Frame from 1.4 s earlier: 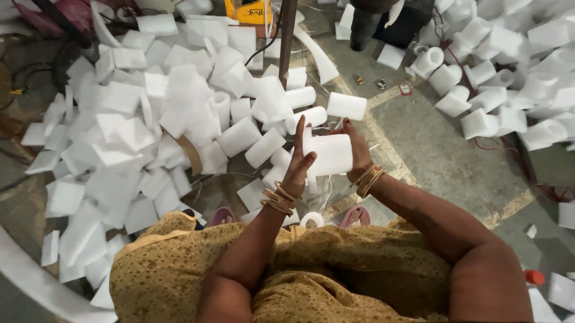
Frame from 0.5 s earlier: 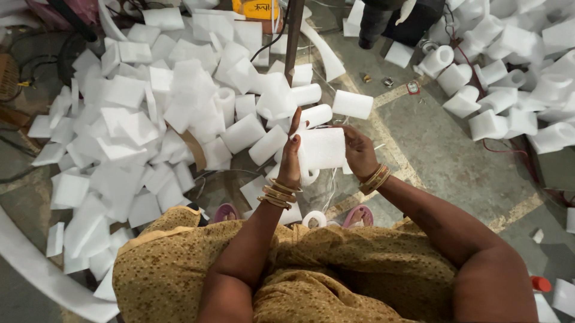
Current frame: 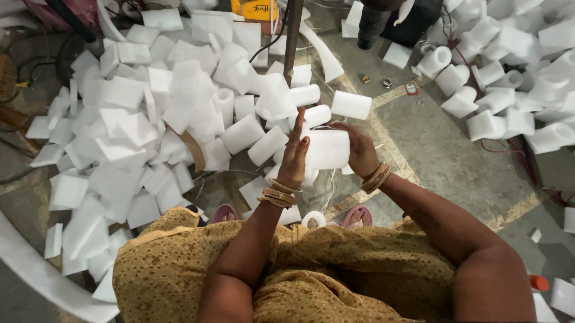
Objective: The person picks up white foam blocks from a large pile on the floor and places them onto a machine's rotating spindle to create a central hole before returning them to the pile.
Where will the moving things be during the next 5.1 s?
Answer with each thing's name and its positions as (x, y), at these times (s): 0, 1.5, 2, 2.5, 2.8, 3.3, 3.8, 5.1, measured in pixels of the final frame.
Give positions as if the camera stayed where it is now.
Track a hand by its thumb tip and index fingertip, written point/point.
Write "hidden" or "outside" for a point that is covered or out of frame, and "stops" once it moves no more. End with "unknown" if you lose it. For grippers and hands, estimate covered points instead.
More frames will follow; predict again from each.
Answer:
white foam tube with square base: (325, 150) (355, 173) hidden hidden hidden hidden hidden hidden
white foam tube: (310, 178) (310, 178) (310, 178) (310, 178) (302, 167) (316, 182) (310, 161) (336, 142)
white foam square: (290, 214) (290, 214) (290, 214) (290, 214) (290, 214) (283, 208) (287, 161) (308, 154)
left hand: (308, 138)/(302, 110) (243, 157)/(243, 160) (246, 165)/(240, 169) (259, 214)/(252, 202) (257, 209)/(252, 195) (268, 217)/(260, 209) (285, 155)/(287, 144) (296, 151)/(317, 128)
right hand: (339, 143)/(335, 124) (358, 160)/(353, 149) (403, 105)/(405, 88) (320, 185)/(311, 180) (322, 192)/(310, 182) (315, 187)/(320, 177) (311, 178)/(320, 156) (331, 175)/(351, 110)

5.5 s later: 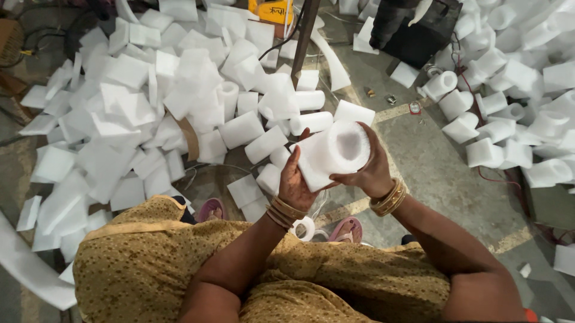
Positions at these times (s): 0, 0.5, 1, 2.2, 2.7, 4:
white foam tube: (341, 150) (346, 146) (351, 111) (370, 58) (363, 76) (326, 170)
white foam square: (314, 163) (321, 166) (327, 134) (340, 90) (337, 101) (303, 162)
left hand: (290, 153)/(322, 136) (288, 147)/(330, 139) (295, 107)/(340, 110) (308, 58)/(356, 66) (307, 71)/(352, 73) (297, 163)/(312, 154)
right hand: (332, 179)/(356, 123) (337, 170)/(356, 122) (344, 135)/(364, 89) (361, 77)/(385, 32) (353, 97)/(379, 50) (342, 177)/(351, 133)

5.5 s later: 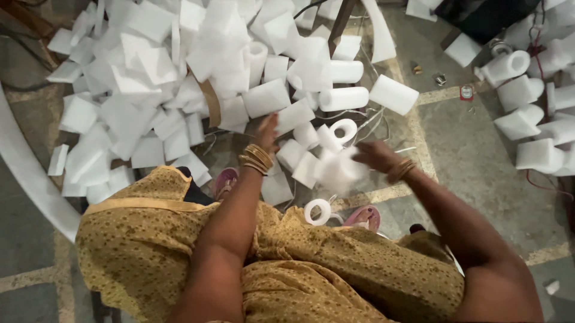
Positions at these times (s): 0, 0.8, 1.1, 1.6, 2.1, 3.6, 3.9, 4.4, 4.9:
white foam tube: (317, 212) (317, 212) (320, 208) (343, 134) (376, 131) (433, 36) (448, 21) (455, 13) (423, 46)
white foam square: (269, 155) (269, 155) (273, 160) (294, 109) (351, 135) (423, 51) (434, 40) (432, 36) (416, 53)
left hand: (280, 116)/(281, 118) (275, 163)/(260, 141) (273, 167)/(256, 154) (288, 109)/(284, 106) (342, 118)/(358, 114) (360, 31)/(418, 38) (365, 17)/(429, 28) (362, 14)/(426, 23) (355, 35)/(407, 40)
right hand: (357, 156)/(360, 150) (331, 216)/(323, 210) (337, 225)/(334, 222) (346, 148)/(356, 134) (363, 155)/(405, 100) (416, 66)/(458, 4) (429, 51)/outside (434, 39)/outside (407, 70)/(453, 13)

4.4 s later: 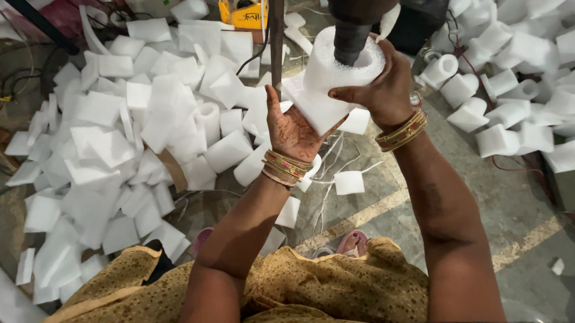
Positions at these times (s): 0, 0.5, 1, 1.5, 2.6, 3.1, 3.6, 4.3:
white foam tube: (343, 65) (333, 93) (310, 182) (313, 210) (287, 202) (371, 149) hidden hidden
white foam square: (313, 104) (307, 120) (279, 179) (286, 201) (264, 201) (356, 154) hidden hidden
white foam square: (287, 212) (287, 212) (287, 212) (287, 212) (287, 212) (287, 212) (287, 212) (300, 203)
left hand: (264, 84)/(326, 75) (266, 102)/(316, 91) (259, 177)/(282, 147) (276, 211)/(294, 168) (260, 178)/(273, 166) (250, 187)/(247, 190) (277, 219)/(264, 202) (286, 194)/(286, 193)
right hand: (329, 95)/(350, 40) (321, 120)/(344, 64) (317, 201)/(326, 149) (336, 229)/(332, 173) (306, 204)/(289, 178) (386, 153)/(385, 148) (358, 162)/(363, 147) (333, 200)/(338, 186)

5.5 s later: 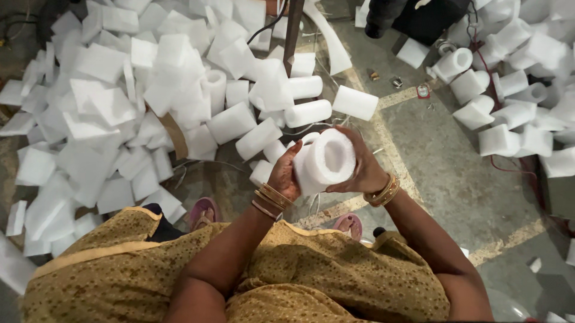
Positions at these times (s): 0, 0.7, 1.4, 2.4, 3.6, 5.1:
white foam tube: (328, 158) (352, 113) (380, 39) (346, 127) (331, 166) hidden
white foam square: (305, 172) (326, 131) (347, 74) (319, 138) (306, 162) hidden
left hand: (298, 141)/(316, 142) (301, 97)/(335, 101) (300, 29)/(354, 39) (290, 107)/(323, 103) (303, 153)/(316, 120) (269, 217)/(259, 196)
right hand: (329, 194)/(336, 126) (346, 143)/(360, 88) (364, 75)/(393, 7) (337, 159)/(357, 97) (355, 162)/(350, 133) (455, 117)/(459, 106)

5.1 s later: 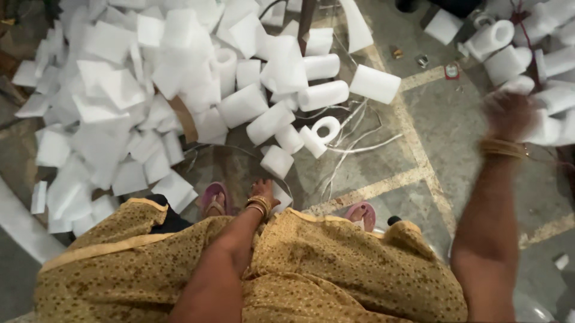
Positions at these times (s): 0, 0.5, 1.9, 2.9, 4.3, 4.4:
white foam tube: (325, 131) (333, 128) outside (351, 220) (353, 72) (352, 72)
white foam square: (279, 196) (282, 196) (336, 225) (312, 212) (324, 101) (323, 101)
left hand: (279, 203)/(269, 181) (284, 195)/(276, 180) (329, 169)/(347, 164) (299, 145)/(337, 147) (286, 59)/(347, 63) (286, 61)/(347, 64)
right hand: (479, 105)/(485, 93) (333, 157)/(327, 151) (342, 223)/(367, 162) (351, 179)/(391, 130) (351, 90)/(397, 34) (350, 91)/(397, 34)

